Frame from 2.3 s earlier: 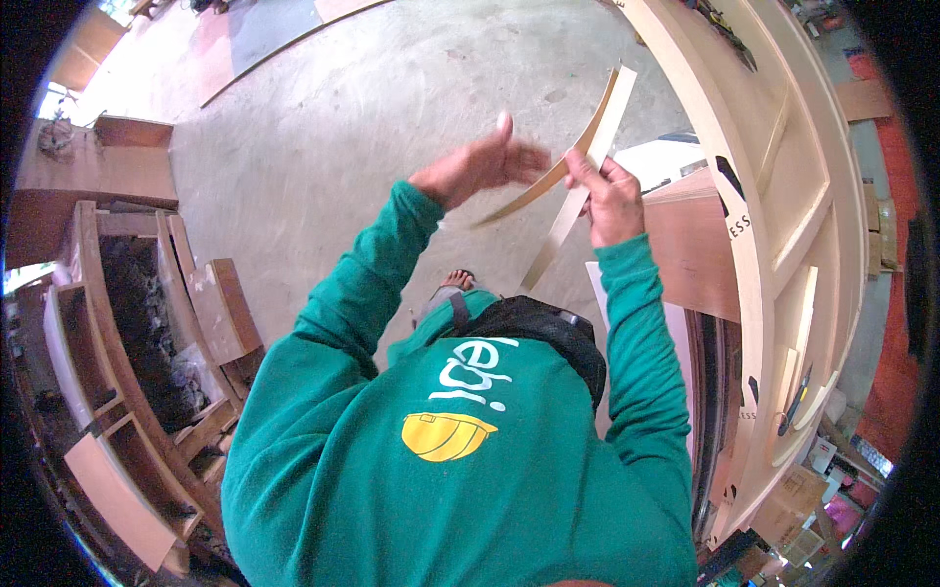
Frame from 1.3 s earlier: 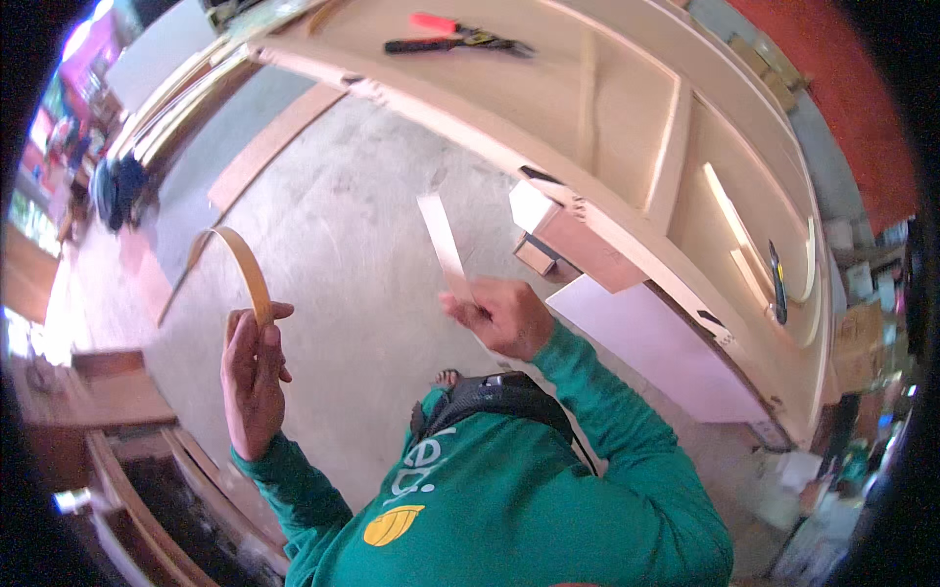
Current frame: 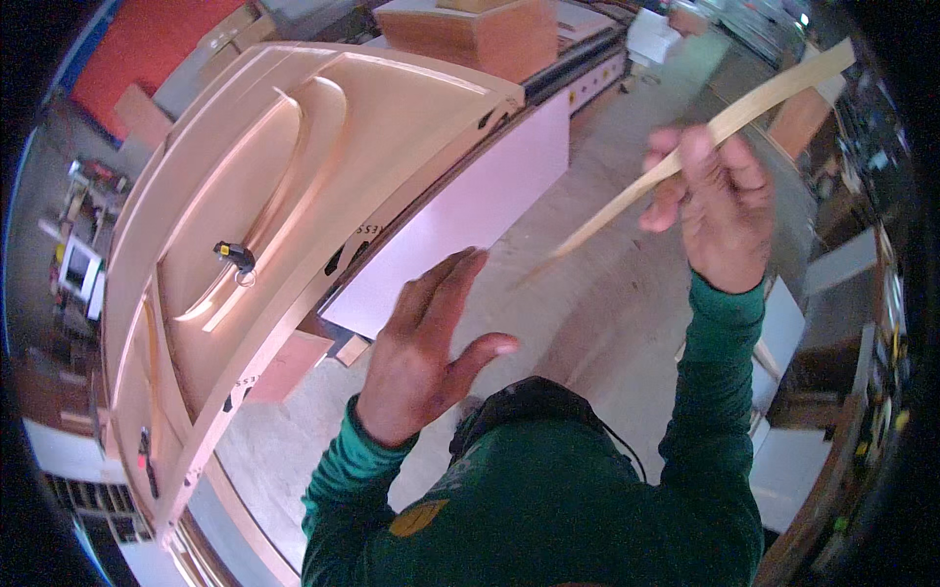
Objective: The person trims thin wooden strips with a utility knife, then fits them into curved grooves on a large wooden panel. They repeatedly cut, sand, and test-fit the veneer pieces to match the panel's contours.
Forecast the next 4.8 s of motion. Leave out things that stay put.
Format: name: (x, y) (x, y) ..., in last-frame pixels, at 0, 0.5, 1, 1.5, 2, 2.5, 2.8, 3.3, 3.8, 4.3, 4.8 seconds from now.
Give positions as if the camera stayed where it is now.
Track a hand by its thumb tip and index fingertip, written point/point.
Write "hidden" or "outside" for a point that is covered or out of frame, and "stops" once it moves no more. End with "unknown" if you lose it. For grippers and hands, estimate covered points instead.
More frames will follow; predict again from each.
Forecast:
thin wooden veneer strip: (668, 166) (562, 20) (511, 6) (440, 22) (416, 63) (439, 95) (431, 72) (414, 86) (426, 82) (412, 85) (408, 79)
left hand: (515, 349)/(477, 256) (496, 135)/(490, 83) (493, 84)/(472, 64) (493, 60)/(465, 61) (485, 69)/(465, 83) (490, 88)/(493, 97) (526, 100)/(527, 103) (522, 104)/(523, 104) (535, 126)/(537, 127) (516, 109)/(515, 111) (513, 120)/(520, 123)
right hand: (698, 140)/(662, 121) outside outside outside (351, 10)/(342, 18) (359, 63)/(355, 75) (381, 56)/(370, 66) (413, 62)/(396, 68) (398, 64)/(395, 64) (397, 64)/(390, 67) (385, 59)/(370, 67)

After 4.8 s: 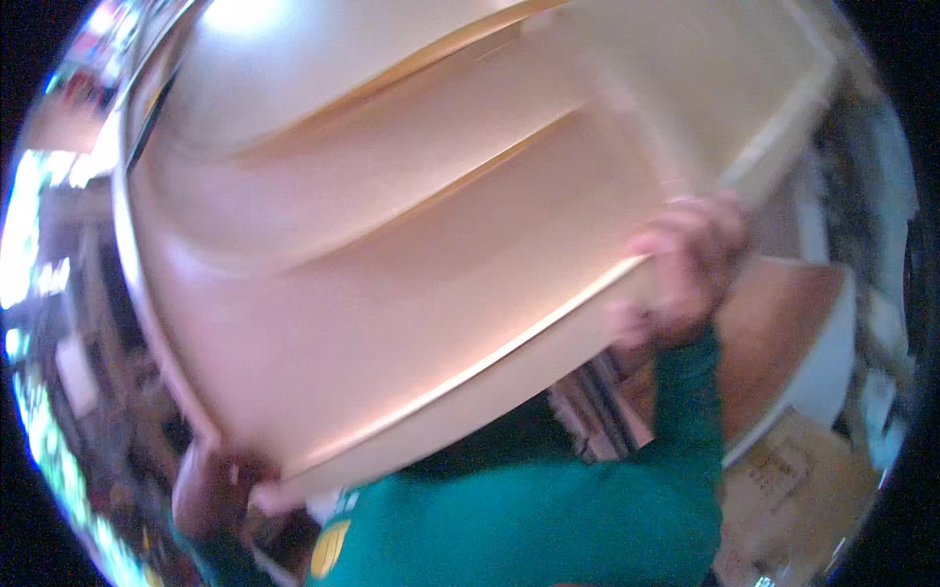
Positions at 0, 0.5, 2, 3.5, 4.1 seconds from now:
thin wooden veneer strip: (507, 349) (418, 401) (462, 330) (344, 471) (463, 373)
left hand: (255, 466)/(262, 470) (270, 478)/(266, 476) (265, 483)/(241, 417) (284, 489)/(290, 482) (284, 488)/(297, 474)
right hand: (607, 315)/(649, 245) (697, 225)/(700, 179) (718, 202)/(719, 184) unknown

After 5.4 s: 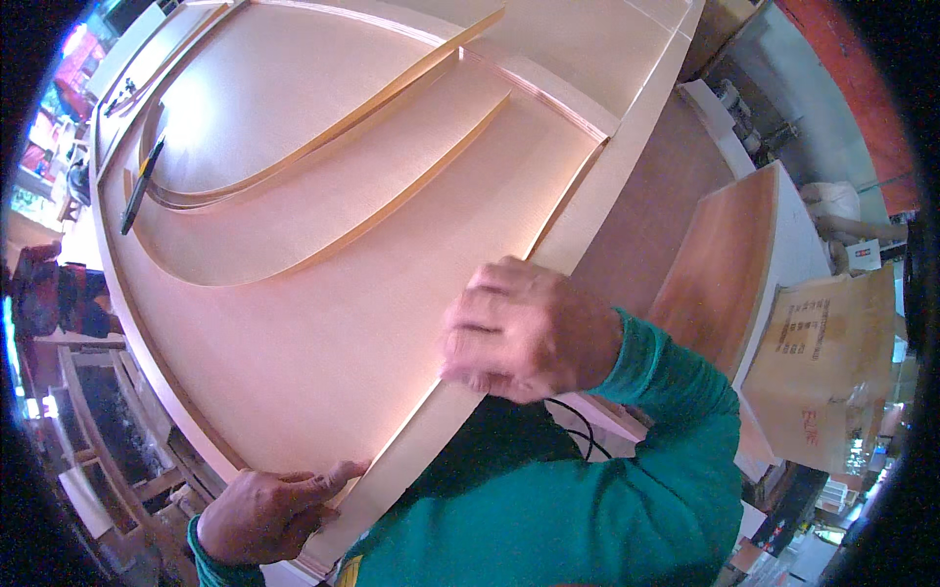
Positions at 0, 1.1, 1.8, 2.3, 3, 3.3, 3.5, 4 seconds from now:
thin wooden veneer strip: (463, 352) (494, 268) (509, 246) (507, 240) (354, 247) hidden hidden (215, 568)
left hand: (330, 513)/(356, 458) (377, 413)/(395, 373) (369, 420)/(385, 386) (365, 415)/(385, 385) (309, 368)/(310, 349) unknown
right hand: (460, 369)/(468, 348) (468, 304)/(483, 280) (517, 239)/(535, 201) (526, 235)/(534, 200) (565, 171)/(581, 95) (572, 166)/(581, 116) (393, 371)/(376, 299) outside/(217, 562)

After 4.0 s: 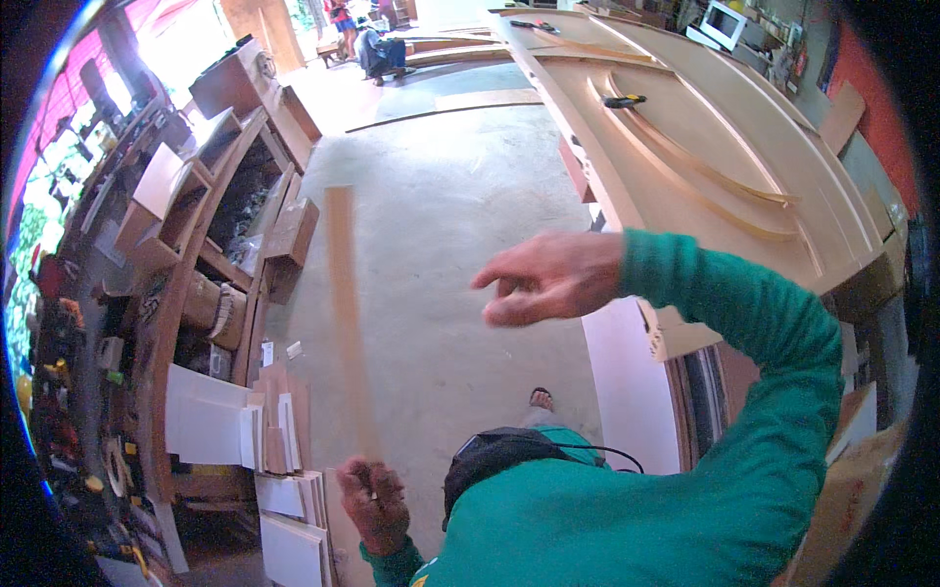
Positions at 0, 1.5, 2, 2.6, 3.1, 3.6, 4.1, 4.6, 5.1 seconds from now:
thin wooden veneer strip: (347, 323) (303, 127) (339, 101) (342, 68) (325, 60) (340, 47) (389, 45) (394, 42) (378, 40)
curved thin wooden veneer strip: (590, 50) (590, 50) (619, 51) (400, 12) (333, 74) (344, 55) (394, 56) (399, 52) (383, 50)
left hand: (365, 465)/(367, 466) (304, 131)/(311, 137) (338, 101)/(343, 106) (332, 58)/(337, 62) (317, 51)/(322, 54) (340, 47)/(344, 52) (387, 44)/(388, 50) (393, 39)/(394, 44) (377, 38)/(378, 42)
right hand: (492, 316)/(497, 296) (593, 36)/(599, 23) (617, 46)/(625, 44) (399, 17)/(398, 17) (333, 69)/(332, 72) (351, 58)/(352, 63) (391, 42)/(389, 45) (396, 41)/(394, 44) (381, 38)/(381, 42)

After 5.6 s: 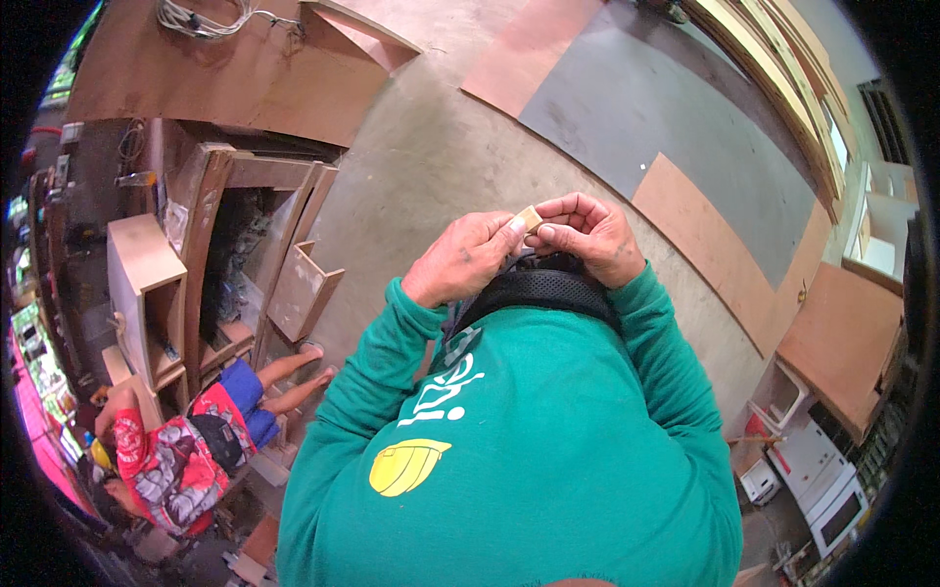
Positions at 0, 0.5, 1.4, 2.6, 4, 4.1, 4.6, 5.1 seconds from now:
thin wooden veneer strip: (524, 223) (506, 160) (419, 168) (412, 186) (419, 154) (426, 154) (460, 167) (487, 213)
curved thin wooden veneer strip: (529, 222) (510, 157) (422, 165) (416, 183) (422, 152) (428, 152) (463, 164) (490, 207)
left hand: (524, 221)/(524, 249) (508, 151)/(505, 195) (416, 165)/(433, 199) (410, 182)/(430, 202) (421, 157)/(437, 172) (427, 156)/(444, 174) (464, 168)/(480, 192) (478, 206)/(503, 229)
right hand: (547, 229)/(537, 211) (528, 157)/(515, 148) (438, 165)/(436, 161) (428, 179)/(423, 178) (435, 148)/(431, 150) (441, 149)/(437, 151) (474, 160)/(463, 159) (492, 138)/(488, 143)

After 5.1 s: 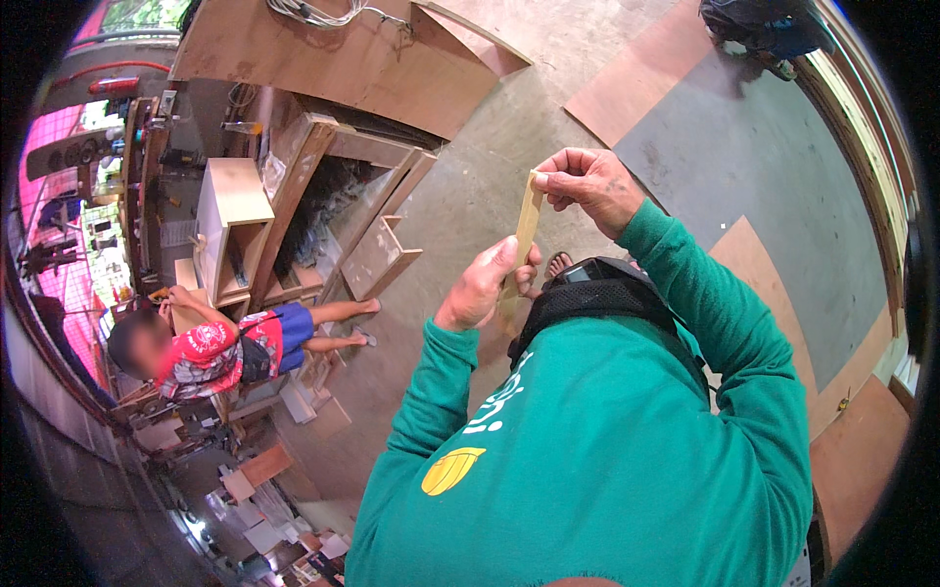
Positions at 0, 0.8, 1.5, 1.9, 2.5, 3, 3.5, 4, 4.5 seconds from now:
thin wooden veneer strip: (521, 242) (533, 207) (531, 199) (530, 210) (524, 225) (525, 235) stops
curved thin wooden veneer strip: (526, 238) (536, 204) (536, 198) (534, 209) (527, 224) (528, 234) stops
left hand: (514, 234)/(536, 259) (539, 207)/(547, 228) (535, 205)/(540, 226) (534, 218)/(537, 238) (529, 237)/(535, 257) (530, 246)/(535, 270) stops
right hand: (538, 178)/(538, 179) (545, 194)/(540, 191) (551, 197)/(542, 181) (546, 210)/(535, 192) (541, 225)/(539, 214) (541, 234)/(539, 227) stops

